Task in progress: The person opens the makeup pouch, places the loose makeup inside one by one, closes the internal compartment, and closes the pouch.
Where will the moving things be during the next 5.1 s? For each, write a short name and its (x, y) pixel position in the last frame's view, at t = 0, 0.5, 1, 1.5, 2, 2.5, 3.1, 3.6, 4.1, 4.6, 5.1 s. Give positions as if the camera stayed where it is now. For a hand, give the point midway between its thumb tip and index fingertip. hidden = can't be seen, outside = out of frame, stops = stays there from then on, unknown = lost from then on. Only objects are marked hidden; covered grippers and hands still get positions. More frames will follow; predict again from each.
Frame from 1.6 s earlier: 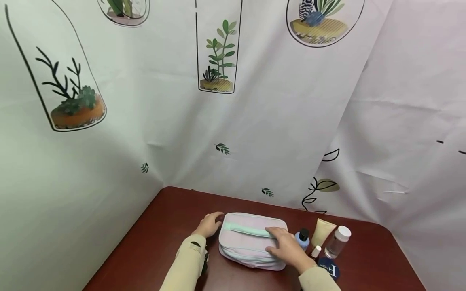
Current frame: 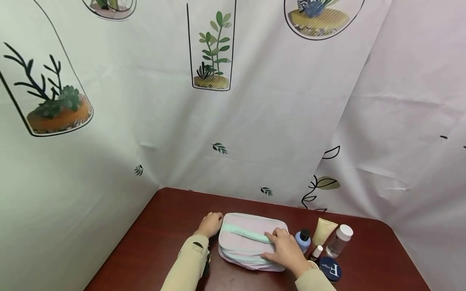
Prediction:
left hand: (220, 224) (214, 232) (213, 237) (215, 242) (220, 245) (228, 249) (228, 247) (226, 240) (230, 240) (232, 242) (233, 243)
right hand: (260, 250) (260, 247) (263, 240) (263, 238) (260, 239) (253, 245) (275, 259) (270, 265) (269, 266) (265, 266) (263, 262)

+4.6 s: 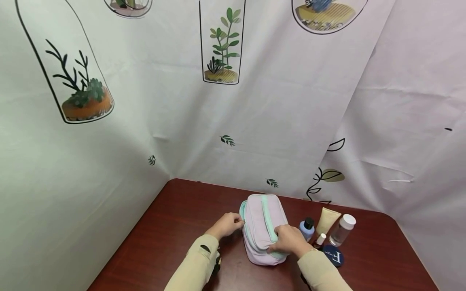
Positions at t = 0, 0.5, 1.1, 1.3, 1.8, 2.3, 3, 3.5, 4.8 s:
lilac makeup pouch with mint lining: (264, 229) (265, 227) (266, 224) (266, 224) (265, 225) (266, 225) (263, 225) (260, 223) (259, 221)
left hand: (239, 229) (240, 230) (240, 239) (241, 243) (240, 246) (240, 246) (238, 246) (235, 245) (233, 247)
right hand: (270, 251) (267, 248) (266, 244) (266, 244) (276, 248) (282, 234) (280, 236) (273, 233) (267, 233)

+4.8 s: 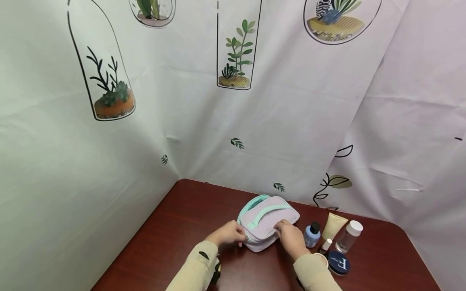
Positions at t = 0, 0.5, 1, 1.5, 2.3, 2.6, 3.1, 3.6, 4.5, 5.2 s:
lilac makeup pouch with mint lining: (266, 221) (266, 222) (268, 221) (270, 219) (271, 228) (267, 229) (266, 229) (271, 236) (269, 230) (266, 232)
left hand: (239, 245) (244, 246) (253, 247) (262, 244) (240, 220) (241, 230) (244, 238) (258, 248) (233, 218) (232, 226)
right hand: (273, 234) (271, 230) (274, 229) (274, 229) (286, 230) (284, 236) (282, 242) (284, 235) (293, 240) (292, 239)

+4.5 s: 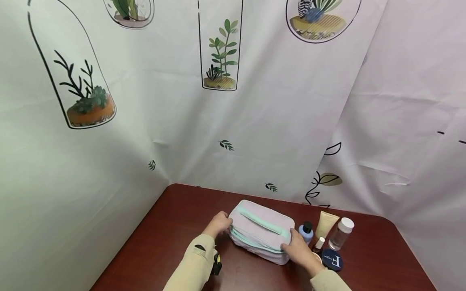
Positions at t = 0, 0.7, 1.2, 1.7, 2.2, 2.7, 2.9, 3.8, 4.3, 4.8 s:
small brown bottle with white cap: (318, 246) (318, 246) (318, 246) (318, 246) (318, 246) (318, 246) (318, 246) (319, 242) (307, 226) (270, 205)
left hand: (225, 222) (224, 230) (224, 208) (228, 202) (233, 201) (235, 202) (236, 203) (236, 203) (242, 200) (242, 202)
right hand: (286, 241) (286, 241) (290, 218) (291, 213) (293, 214) (305, 220) (316, 229) (320, 242) (307, 226) (272, 208)

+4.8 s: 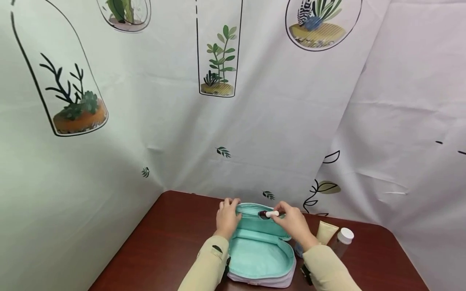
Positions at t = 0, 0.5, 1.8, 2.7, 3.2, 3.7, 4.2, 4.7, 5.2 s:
small brown bottle with white cap: (268, 214) (258, 216) (237, 218) (238, 217) hidden hidden hidden hidden hidden
round navy powder compact: (331, 272) (331, 272) (331, 272) (331, 272) (331, 272) (330, 272) (330, 271) (326, 266) (293, 238)
right hand: (271, 217) (259, 219) (237, 221) (239, 221) (254, 227) (321, 266) (325, 277) (320, 271) (291, 237)

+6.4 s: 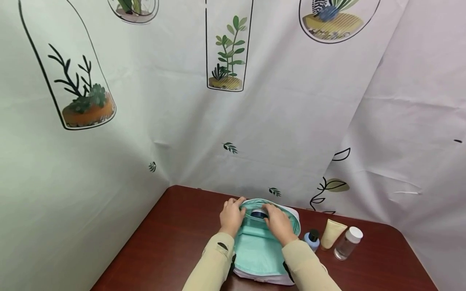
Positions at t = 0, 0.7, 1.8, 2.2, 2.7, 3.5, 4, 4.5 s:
small round cream concealer compact: (322, 272) (322, 272) (318, 269) (305, 249) (272, 212) hidden hidden hidden
right hand: (260, 216) (262, 223) (316, 278) (299, 255) (270, 216) (276, 225) (276, 229) (276, 232)

